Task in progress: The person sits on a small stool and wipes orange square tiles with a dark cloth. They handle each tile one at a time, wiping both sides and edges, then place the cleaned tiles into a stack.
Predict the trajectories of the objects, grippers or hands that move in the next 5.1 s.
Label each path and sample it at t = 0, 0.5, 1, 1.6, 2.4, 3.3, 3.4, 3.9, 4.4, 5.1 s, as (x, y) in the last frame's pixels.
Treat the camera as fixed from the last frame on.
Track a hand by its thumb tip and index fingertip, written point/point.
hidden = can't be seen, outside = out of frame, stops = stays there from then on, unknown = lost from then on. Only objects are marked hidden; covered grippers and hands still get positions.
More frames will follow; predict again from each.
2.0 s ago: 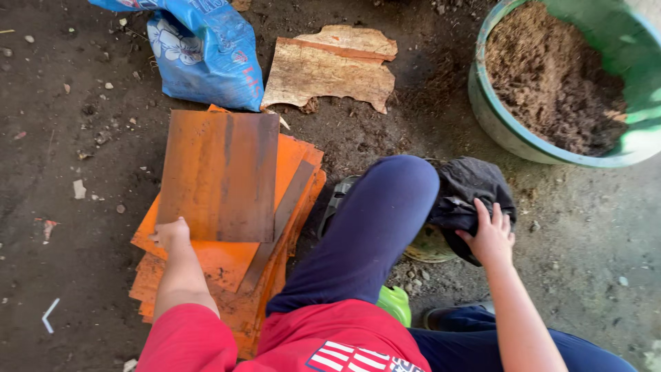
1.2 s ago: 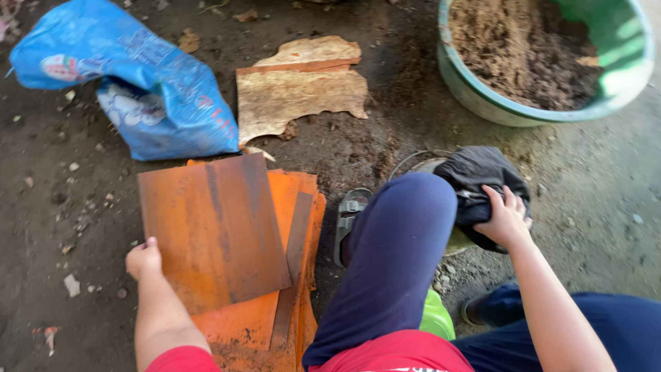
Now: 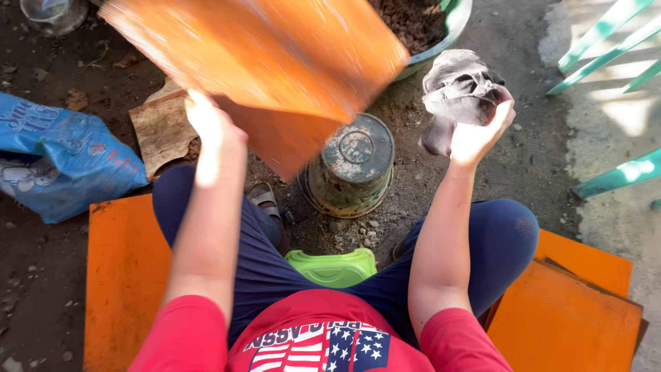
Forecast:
orange square tile with a worn whitish back: (263, 62) (331, 136) (330, 137) (347, 146) (353, 149) (359, 152) (359, 152) (353, 152) stops
dark cloth: (461, 100) (333, 142) (361, 144) (379, 99) (388, 98) (393, 140) (399, 142) (350, 39) (259, 43) (239, 66)
left hand: (191, 91)/(202, 88) (292, 158)/(290, 158) (293, 169)/(292, 168) (301, 158)/(297, 158) (300, 153)/(292, 149) (308, 181)/(285, 173) (308, 181)/(288, 171) (250, 47)/(229, 20) (217, 52)/(197, 42) (215, 59)/(194, 51)
right hand: (470, 114)/(494, 91) (345, 165)/(336, 142) (374, 160)/(372, 147) (389, 120)/(389, 108) (411, 109)/(419, 96) (429, 126)/(429, 114) (429, 126)/(431, 112) outside (270, 14)/outside (253, 19)/(251, 8)

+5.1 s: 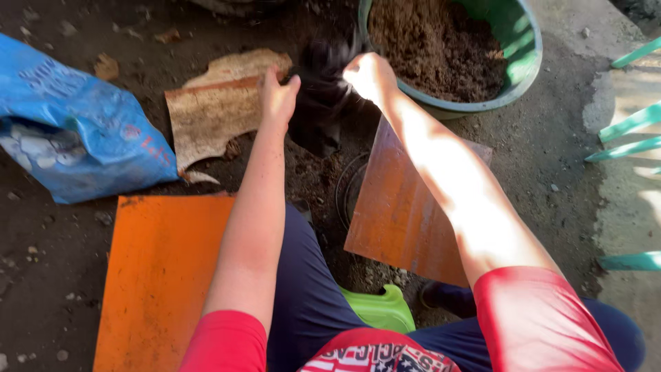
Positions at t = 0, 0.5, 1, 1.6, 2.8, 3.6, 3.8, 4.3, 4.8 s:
orange square tile with a worn whitish back: (415, 205) (415, 205) (415, 205) (415, 205) (415, 205) (404, 187) (405, 187) (394, 180) (394, 185)
dark cloth: (322, 91) (339, 85) (321, 70) (362, 62) (442, 192) (455, 183) (457, 186) (449, 203) (416, 218)
left hand: (297, 78)/(273, 63) (320, 130)/(300, 65) (287, 64)/(274, 45) (308, 75)/(309, 55) (423, 224)/(427, 189) (374, 252)/(401, 237) (370, 254)/(379, 224) (359, 235)/(357, 238) (340, 218)/(323, 214)
right hand: (352, 47)/(352, 35) (371, 30)/(367, 12) (412, 75)/(432, 55) (405, 70)/(396, 64) (441, 193)/(463, 172) (445, 209)/(447, 181) (445, 206)/(452, 178) (432, 226)/(439, 198) (414, 241)/(413, 223)

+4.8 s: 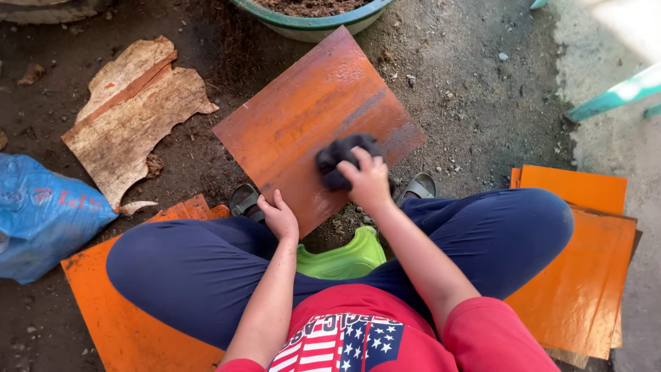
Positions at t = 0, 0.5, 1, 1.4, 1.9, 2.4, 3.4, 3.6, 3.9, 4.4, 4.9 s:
orange square tile with a worn whitish back: (318, 132) (320, 128) (321, 129) (320, 129) (319, 129) (319, 127) (321, 130) (321, 132) (327, 131) (329, 136) (334, 138)
dark cloth: (346, 159) (456, 83) (372, 158) (419, 133) (383, 147) (357, 169) (394, 98) (388, 102) (299, 146) (364, 73) (321, 64)
left hand: (276, 190)/(262, 192) (273, 181)/(260, 185) (270, 174)/(270, 181) (271, 172)/(267, 181) (270, 176)/(271, 184) (270, 175)/(271, 183) (274, 175)/(269, 185) (275, 174)/(269, 185) (275, 175)/(271, 185) stops
right hand: (353, 182)/(342, 166) (445, 103)/(448, 87) (351, 184)/(357, 169) (394, 151)/(407, 135) (368, 168)/(368, 155) (350, 194)/(350, 174) (371, 113)/(378, 94) (361, 118)/(369, 95) (291, 163)/(281, 153) (339, 82)/(340, 72) (303, 84)/(299, 74)

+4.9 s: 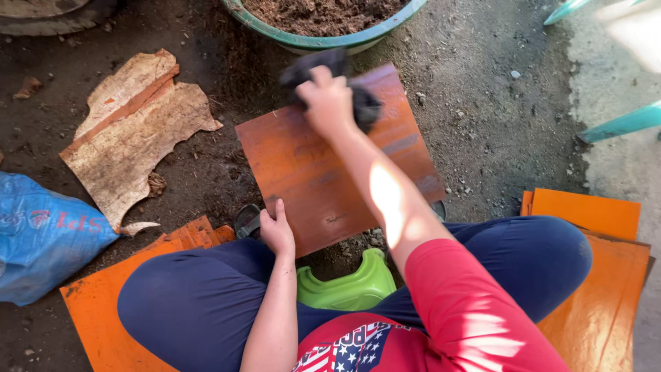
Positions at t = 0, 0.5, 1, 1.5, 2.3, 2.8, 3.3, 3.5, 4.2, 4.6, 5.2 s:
orange square tile with a worn whitish back: (341, 159) (346, 162) (346, 160) (353, 160) (338, 152) (333, 153) (337, 156) (327, 166) (336, 171) (347, 161) (363, 159)
dark cloth: (330, 87) (325, 129) (418, 128) (274, 111) (346, 195) (413, 156) (349, 131) (400, 83) (383, 75) (438, 121) (432, 130)
left hand: (280, 201)/(278, 211) (286, 197)/(281, 207) (289, 192)/(285, 203) (288, 196)/(283, 205) (271, 191)/(273, 198) (270, 193)/(275, 198) (272, 201)/(276, 204) (276, 203)/(278, 208) (277, 203)/(276, 216) (282, 190)/(279, 195) (277, 214)/(287, 207)
right hand: (311, 107)/(307, 97) (308, 152)/(301, 138) (386, 146)/(385, 127) (265, 136)/(252, 127) (332, 213)/(326, 205) (374, 168)/(382, 151) (326, 153)/(323, 138) (374, 94)/(382, 67) (353, 101)/(352, 77) (426, 148)/(435, 125) (412, 151)/(417, 140)

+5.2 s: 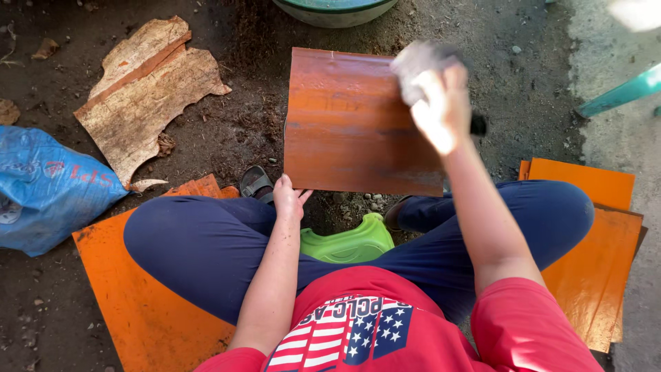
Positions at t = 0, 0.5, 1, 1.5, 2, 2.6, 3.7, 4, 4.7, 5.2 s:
orange square tile with a worn whitish back: (367, 122) (368, 122) (368, 125) (363, 123) (365, 82) (422, 38) (420, 50) (417, 53) (402, 41) (430, 27)
dark cloth: (434, 79) (333, 103) (323, 145) (450, 108) (475, 78) outside outside outside (530, 34) outside
left hand: (282, 173)/(291, 169) (284, 178)/(291, 172) (281, 179)/(288, 174) (279, 168)/(270, 157) (266, 109)/(267, 102) (330, 89)/(327, 80) outside outside outside (263, 14)/(262, 13)
right hand: (414, 101)/(419, 89) (321, 151)/(301, 137) (313, 197)/(298, 182) (436, 107)/(457, 87) (463, 87)/(484, 56) outside outside outside (530, 18)/outside outside

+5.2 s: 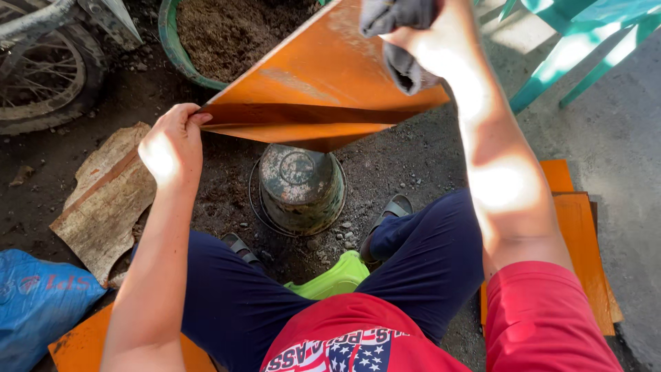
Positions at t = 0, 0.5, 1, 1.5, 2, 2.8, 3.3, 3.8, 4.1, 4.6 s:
orange square tile with a worn whitish back: (325, 91) (305, 94) (278, 85) (247, 110) (276, 109) (295, 166) stops
dark cloth: (401, 36) (302, 26) (418, 92) (341, 137) (375, 93) (371, 113) (286, 187) (357, 105) (297, 197) (370, 104)
left hand: (194, 111)/(194, 109) (247, 57)/(231, 39) (189, 55)/(186, 55) (148, 96)/(145, 96) (176, 127)/(176, 127) (271, 223)/(256, 218) (283, 230)/(281, 226) (269, 233)/(276, 229) (262, 232)/(265, 229) (260, 215)/(250, 211)
right hand: (388, 32)/(401, 3) (308, 40)/outside (420, 73)/(428, 62) (342, 121)/(339, 116) (389, 85)/(382, 85) (379, 118)/(385, 90) (281, 209)/(268, 191) (359, 124)/(358, 112) (298, 218)/(283, 207) (356, 122)/(354, 108)

